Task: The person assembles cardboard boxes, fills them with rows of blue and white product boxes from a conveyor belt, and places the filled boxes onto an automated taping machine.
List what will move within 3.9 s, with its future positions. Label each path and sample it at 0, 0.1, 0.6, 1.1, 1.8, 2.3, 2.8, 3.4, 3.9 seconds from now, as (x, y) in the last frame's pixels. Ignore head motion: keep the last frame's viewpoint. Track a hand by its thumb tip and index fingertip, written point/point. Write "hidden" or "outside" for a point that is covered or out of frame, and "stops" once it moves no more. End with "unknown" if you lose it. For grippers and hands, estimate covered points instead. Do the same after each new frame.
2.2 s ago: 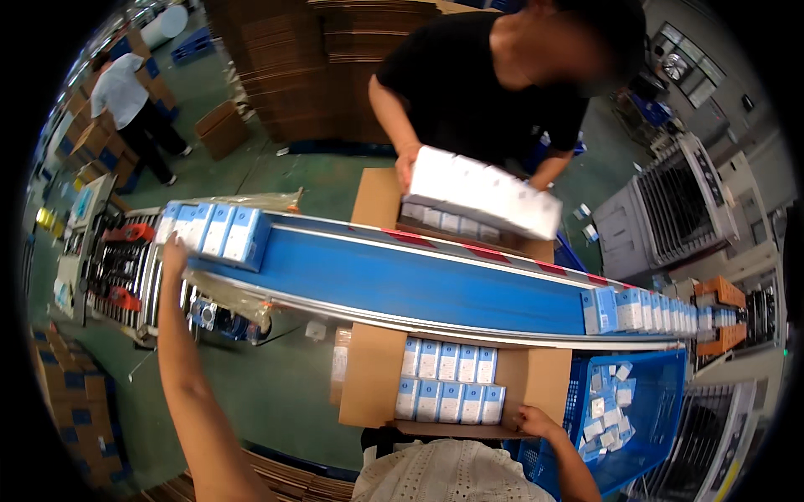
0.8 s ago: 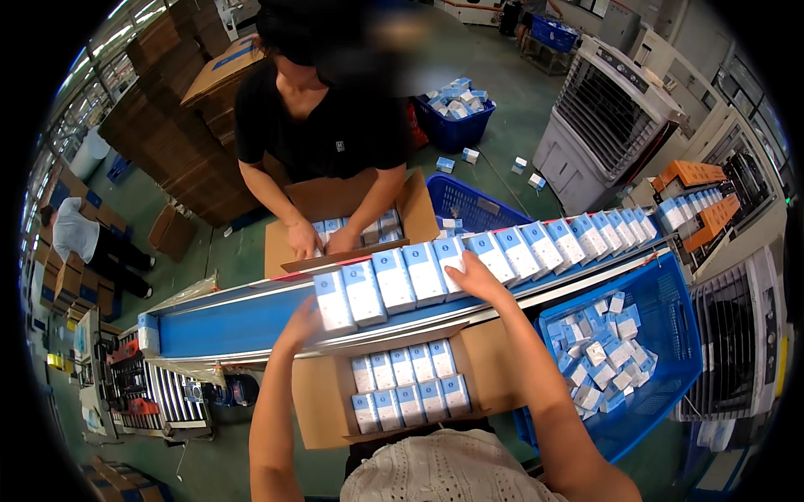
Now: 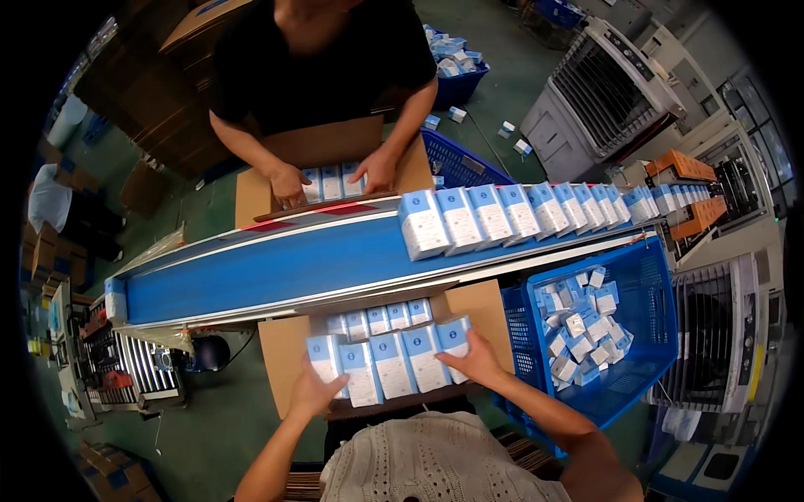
row of blue and white product boxes: (389, 363) (384, 347) (380, 328) (378, 329) (382, 335) (385, 344) (380, 334) (380, 330) (381, 323)
left hand: (345, 378)/(311, 350) (346, 351)/(317, 329) (351, 323)/(340, 326) (377, 340)/(355, 319) (369, 339)/(346, 347) (379, 393)/(367, 377) (383, 364)/(367, 344) (367, 334)/(359, 308) (395, 322)/(403, 316)
right hand: (438, 355)/(457, 334) (425, 346)/(441, 330) (412, 324)/(424, 319) (390, 340)/(402, 323) (397, 332)/(415, 313) (420, 372)/(431, 355) (405, 356)/(417, 340) (391, 394)/(393, 368) (375, 374)/(381, 351)

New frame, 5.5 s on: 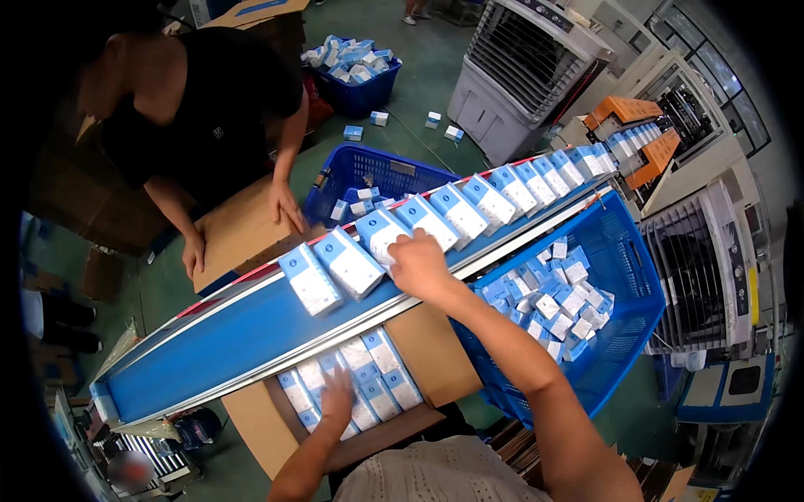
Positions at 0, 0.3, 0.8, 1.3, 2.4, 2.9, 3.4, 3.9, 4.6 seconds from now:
single blue and white product box: (384, 236) (408, 76) (466, 197) (376, 238) hidden hidden hidden hidden hidden
row of blue and white product boxes: (389, 245) (389, 245) (360, 252) (302, 277) (338, 374) stops
row of blue and white product boxes: hidden hidden hidden (488, 199) (488, 199) (374, 248) (332, 275) (300, 350) (357, 420)
left hand: (340, 387)/(338, 364) (351, 404)/(348, 386) (263, 286)/(250, 288) (258, 297)/(231, 293) (352, 411)/(347, 392) (253, 329)/(257, 319) (278, 295)/(248, 288) (268, 404)/(206, 392) (316, 408)/(307, 386)
right hand: (402, 262)/(398, 255) (422, 133)/(427, 134) (464, 204)/(469, 205) (362, 243)/(376, 226) (399, 342)/(403, 342) (460, 198)/(475, 189) (387, 246)/(402, 235) (389, 345)/(401, 306) (384, 363)/(391, 362)

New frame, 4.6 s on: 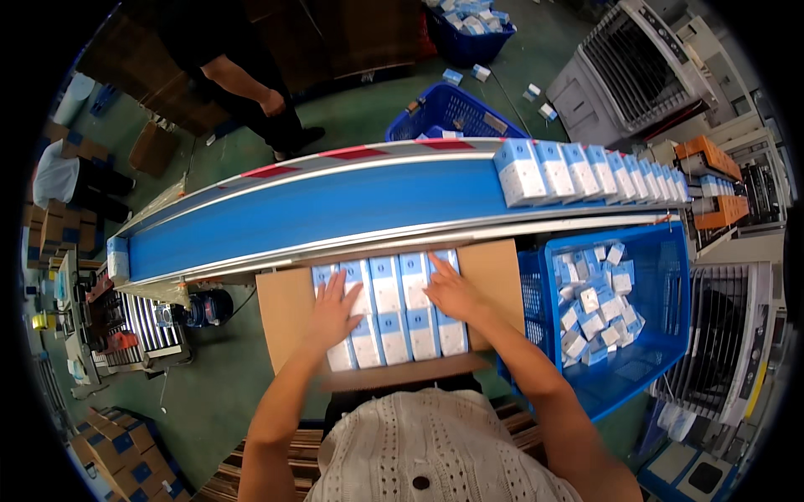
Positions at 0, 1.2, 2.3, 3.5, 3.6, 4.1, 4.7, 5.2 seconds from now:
brown cardboard box: (391, 316) (392, 322) (310, 371) (123, 304) (120, 305) (110, 294) hidden hidden
left hand: (352, 317)/(351, 292) (331, 347)/(319, 324) (251, 375)/(266, 373) (119, 309)/(112, 304) (111, 310)/(107, 303) (176, 352)/(181, 350) (255, 347)/(260, 347) (284, 343)/(284, 343)
right hand: (434, 293)/(441, 295) (454, 303)/(460, 308) (343, 323)/(336, 335) (129, 291)/(135, 279) (122, 282)/(128, 276) (235, 393)/(240, 389) outside outside

